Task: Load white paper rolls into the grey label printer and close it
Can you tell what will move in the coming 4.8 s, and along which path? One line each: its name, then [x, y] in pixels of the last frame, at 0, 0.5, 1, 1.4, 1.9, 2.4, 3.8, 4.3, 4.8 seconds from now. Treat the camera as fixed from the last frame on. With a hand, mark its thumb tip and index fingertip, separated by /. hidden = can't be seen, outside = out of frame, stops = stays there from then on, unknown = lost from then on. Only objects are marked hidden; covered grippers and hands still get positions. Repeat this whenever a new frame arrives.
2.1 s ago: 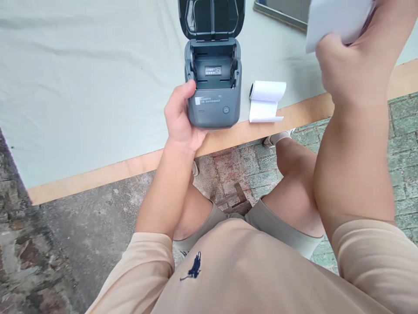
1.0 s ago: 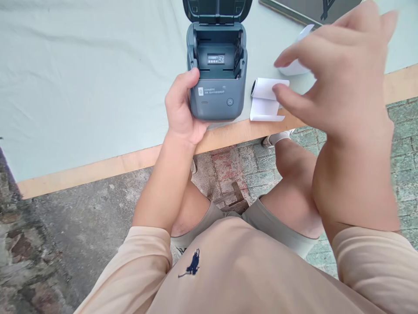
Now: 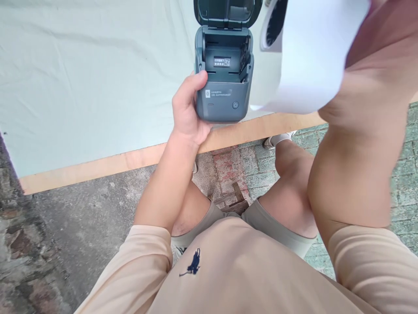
grey label printer: [224, 68] [230, 74] [234, 71] [241, 77] [233, 78] [234, 71] [209, 72] [211, 69] [215, 70]
white paper roll with narrow core: [337, 38] [337, 38] [337, 38] [337, 38] [337, 38] [337, 38] [337, 38] [285, 65] [210, 103]
white paper roll with wide black core: [313, 35] [241, 65] [233, 76] [237, 108] [230, 107] [230, 100] [265, 88] [268, 85] [268, 85]
left hand: [203, 67]/[221, 69] [219, 74]/[227, 76] [227, 84]/[227, 72] [223, 74]/[239, 67] [203, 61]/[231, 68] [201, 64]/[219, 70] [167, 56]/[209, 69] [170, 61]/[208, 73] unknown
right hand: [299, 49]/[293, 27] [258, 68]/[262, 76] [271, 83]/[251, 81] outside [242, 82]/[247, 25] [264, 53]/[281, 25] [271, 101]/[261, 78] unknown

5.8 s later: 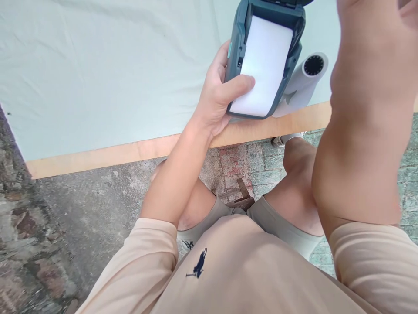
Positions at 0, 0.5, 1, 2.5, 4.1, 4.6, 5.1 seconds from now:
grey label printer: [266, 52] [263, 58] [226, 81] [207, 71] [211, 67] [210, 66] [211, 53]
white paper roll with narrow core: [268, 48] [263, 85] [228, 120] [210, 104] outside [333, 7] [333, 7]
white paper roll with wide black core: [306, 78] [306, 78] [306, 78] [306, 78] [306, 78] [304, 69] [224, 46]
left hand: [256, 72]/[257, 47] [249, 41]/[267, 40] [209, 81]/[225, 82] [180, 80]/[190, 87] [174, 72]/[198, 65] [176, 72]/[195, 65] [197, 76]/[203, 60]

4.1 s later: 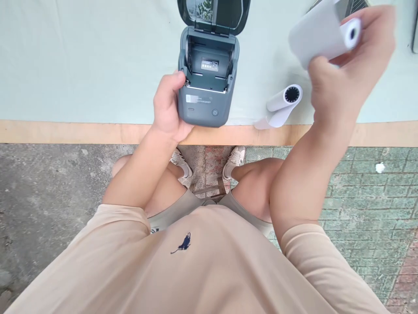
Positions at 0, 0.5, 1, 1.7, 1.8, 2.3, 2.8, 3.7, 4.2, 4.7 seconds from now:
grey label printer: [208, 72] [207, 71] [209, 62] [211, 74] [211, 68] [207, 78] [204, 75] [209, 74] [208, 75] [209, 72]
white paper roll with narrow core: [330, 37] [304, 59] [304, 59] [304, 59] [304, 59] [304, 59] [304, 59] [304, 59] [304, 59] hidden
white paper roll with wide black core: [284, 99] [281, 97] [219, 67] [212, 79] [210, 79] [206, 110] [203, 106] [232, 68] [266, 97] [266, 97]
left hand: [171, 68]/[196, 67] [174, 69]/[193, 66] [193, 79]/[201, 66] [173, 74]/[202, 65] [160, 63]/[203, 66] [186, 77]/[196, 78] [178, 69]/[194, 78] [200, 90]/[205, 71] [185, 76]/[204, 67] [186, 74]/[201, 68]
right hand: [324, 64]/[329, 34] [285, 113]/[282, 98] [213, 87]/[197, 52] outside outside [212, 82]/[220, 34] [223, 100]/[226, 8] [238, 90]/[228, 49] [285, 104]/[292, 63] unknown

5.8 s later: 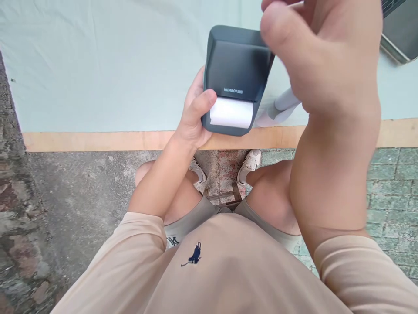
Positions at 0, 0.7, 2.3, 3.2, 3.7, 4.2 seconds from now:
grey label printer: [236, 80] [233, 77] [230, 72] [230, 71] [237, 74] [235, 77]
white paper roll with narrow core: [232, 112] [229, 109] hidden [340, 51] stops
white paper roll with wide black core: [284, 103] [284, 103] [284, 103] [303, 101] [241, 78] [228, 108]
left hand: [213, 77]/[228, 61] [202, 75]/[214, 79] [202, 69]/[223, 67] [210, 71]/[224, 61] [227, 89]/[225, 61] [209, 71]/[224, 66]
right hand: [271, 22]/outside [238, 85]/[228, 31] unknown

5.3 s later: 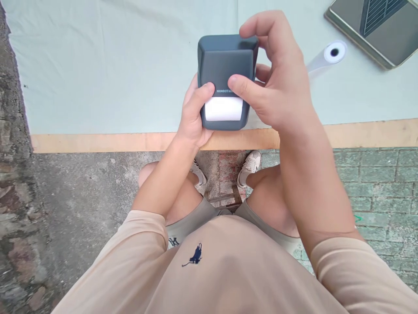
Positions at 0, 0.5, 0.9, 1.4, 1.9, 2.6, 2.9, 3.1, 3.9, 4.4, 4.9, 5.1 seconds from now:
grey label printer: [226, 82] [227, 80] [240, 77] [244, 71] [232, 71] [231, 71] [235, 61] [238, 65] [238, 70] [227, 85] [229, 84] [227, 81]
white paper roll with narrow core: [327, 58] [327, 58] [327, 58] [327, 58] [327, 58] [322, 55] [235, 94] [241, 68] [238, 77] [224, 113] [223, 112] [220, 108]
white paper roll with wide black core: [223, 108] [222, 108] [240, 85] [243, 85] outside [390, 42] [373, 53] stops
left hand: [206, 77]/[221, 72] [203, 77]/[214, 82] [210, 77]/[227, 76] [223, 89]/[229, 72] [205, 74]/[223, 77] [205, 77]/[223, 79] [207, 78]/[222, 79] [215, 82]/[224, 76] [226, 102]/[224, 80] [208, 81]/[224, 80] [201, 77]/[220, 83] [199, 75]/[218, 79]
right hand: [240, 84]/[238, 44] [243, 101]/[239, 31] [273, 31]/[270, 52] [252, 93]/[239, 71] [375, 67]/[403, 40] [305, 72]/[322, 43] [236, 112]/[228, 86] [241, 85]/[228, 50] [290, 20]/outside [234, 90]/[237, 43] [240, 105]/[238, 37] [241, 93]/[251, 39]

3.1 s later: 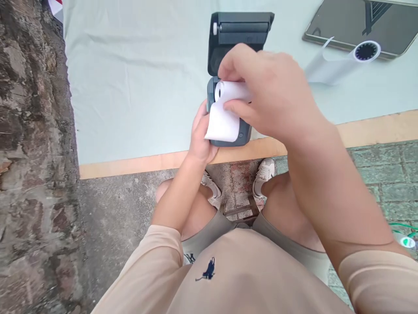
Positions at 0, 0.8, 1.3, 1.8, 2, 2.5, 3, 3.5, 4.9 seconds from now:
grey label printer: [230, 89] [231, 93] [223, 107] [225, 106] [223, 103] [236, 92] [236, 91] [230, 91] [217, 94]
white paper roll with narrow core: [232, 92] [231, 99] [223, 130] [223, 129] [221, 126] [238, 106] [246, 88] [249, 77] [292, 49]
left hand: [213, 106]/[220, 99] [224, 121]/[221, 102] [206, 107]/[220, 102] [202, 103]/[217, 105] [199, 102]/[216, 102] [223, 113]/[227, 101] [220, 109]/[227, 100] [212, 106]/[222, 100] [205, 104]/[212, 99]
right hand: [235, 105]/[219, 80] [262, 54]/[268, 20] [229, 111]/[226, 73] [236, 121]/[226, 70] [235, 112]/[236, 70] [242, 109]/[235, 99] [248, 101]/[237, 85] [255, 96]/[245, 74] [288, 49]/[279, 34]

